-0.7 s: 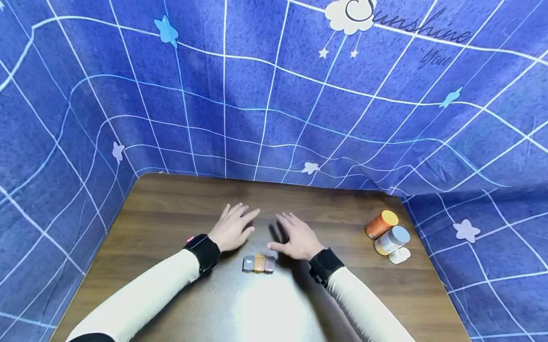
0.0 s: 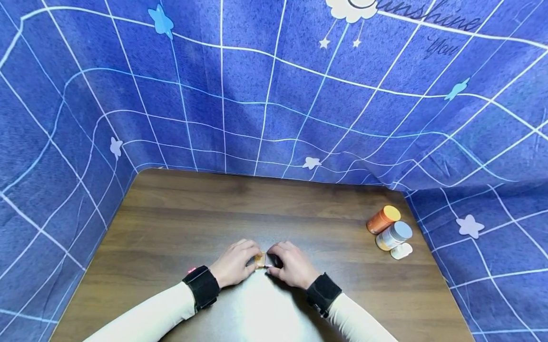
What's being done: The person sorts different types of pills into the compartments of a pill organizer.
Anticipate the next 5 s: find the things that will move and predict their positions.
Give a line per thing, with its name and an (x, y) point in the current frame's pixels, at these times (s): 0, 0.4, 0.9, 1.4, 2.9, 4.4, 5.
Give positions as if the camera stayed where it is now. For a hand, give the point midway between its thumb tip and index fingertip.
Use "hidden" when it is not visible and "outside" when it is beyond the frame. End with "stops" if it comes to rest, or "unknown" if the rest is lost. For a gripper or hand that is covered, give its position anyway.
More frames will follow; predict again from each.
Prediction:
small multicolored pill organizer: (259, 261) (260, 256) (257, 239) (257, 237) stops
left hand: (262, 260) (261, 257) (259, 240) (258, 238) stops
right hand: (270, 262) (269, 257) (266, 240) (266, 238) (265, 234) (274, 220) (270, 225)

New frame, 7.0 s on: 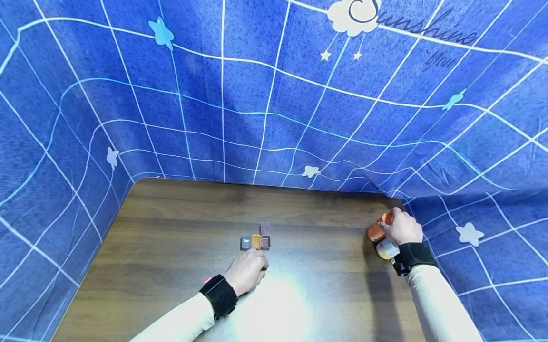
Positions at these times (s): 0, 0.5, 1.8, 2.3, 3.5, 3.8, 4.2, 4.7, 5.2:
orange pill bottle: (378, 230) (349, 219) (263, 241) (256, 244) (253, 245) (253, 244) (253, 244) (252, 245) (258, 237)
orange bottle cap: (389, 219) (361, 209) (278, 231) (271, 233) (267, 238) (267, 236) (268, 237) (266, 238) (265, 224)
left hand: (268, 272) (274, 265) (273, 239) (266, 242) (262, 243) (262, 242) (263, 242) (262, 242) (264, 236)
right hand: (389, 218) (358, 207) (275, 232) (266, 235) (263, 237) (266, 230) (267, 237) (263, 232) (266, 221)

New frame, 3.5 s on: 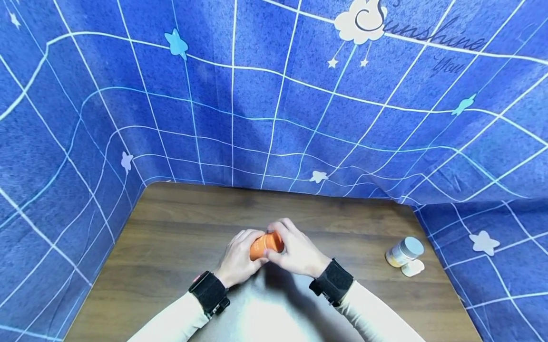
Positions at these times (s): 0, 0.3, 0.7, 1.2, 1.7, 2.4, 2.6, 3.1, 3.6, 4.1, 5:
orange bottle cap: (274, 241) (275, 239) (275, 240) (274, 241) (273, 227) (270, 225) (271, 226) (278, 221) (302, 214) (347, 221) (344, 229)
right hand: (270, 241) (273, 234) (275, 241) (271, 236) (273, 224) (275, 223) (275, 225) (284, 221) (306, 217) (349, 221) (348, 229)

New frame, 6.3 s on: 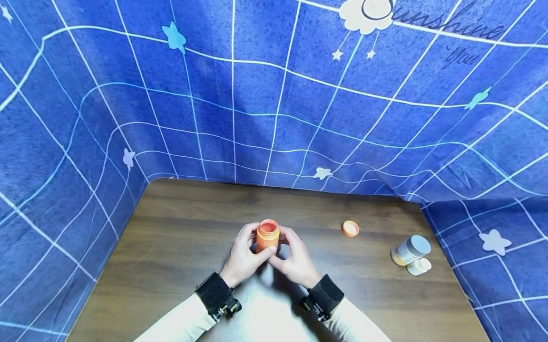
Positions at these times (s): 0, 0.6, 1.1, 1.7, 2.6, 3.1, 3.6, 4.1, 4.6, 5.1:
orange pill bottle: (267, 238) (274, 235) (294, 231) (292, 238) (275, 242) (275, 240) (276, 239) (279, 236) (291, 233) (302, 237)
left hand: (272, 237) (273, 233) (267, 249) (271, 254) (269, 257) (269, 255) (270, 266) (271, 285) (269, 281) (276, 254)
right hand: (273, 242) (277, 238) (297, 234) (300, 239) (283, 234) (281, 231) (282, 232) (288, 229) (298, 234) (306, 238)

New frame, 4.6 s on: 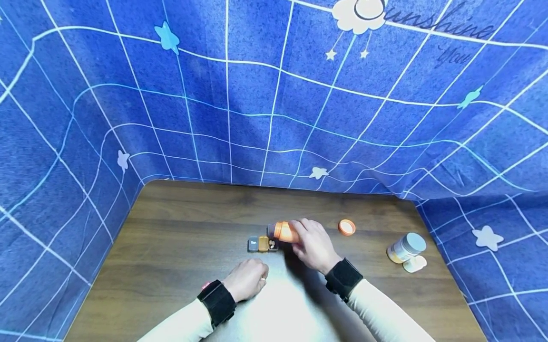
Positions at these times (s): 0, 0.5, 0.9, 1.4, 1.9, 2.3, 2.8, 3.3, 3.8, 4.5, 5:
orange pill bottle: (288, 233) (298, 237) (302, 241) (300, 237) (289, 238) (277, 239) (275, 242) stops
orange bottle cap: (347, 227) (347, 227) (347, 227) (347, 227) (347, 227) (345, 222) (343, 224) (332, 214) (287, 216) (278, 229) (283, 230)
left hand: (266, 281) (273, 255) (279, 249) (297, 241) (293, 236) (281, 237) stops
right hand: (294, 233) (303, 237) (307, 241) (302, 239) (303, 238) (345, 218) (345, 222) (332, 209) (292, 220) (282, 227) (283, 228)

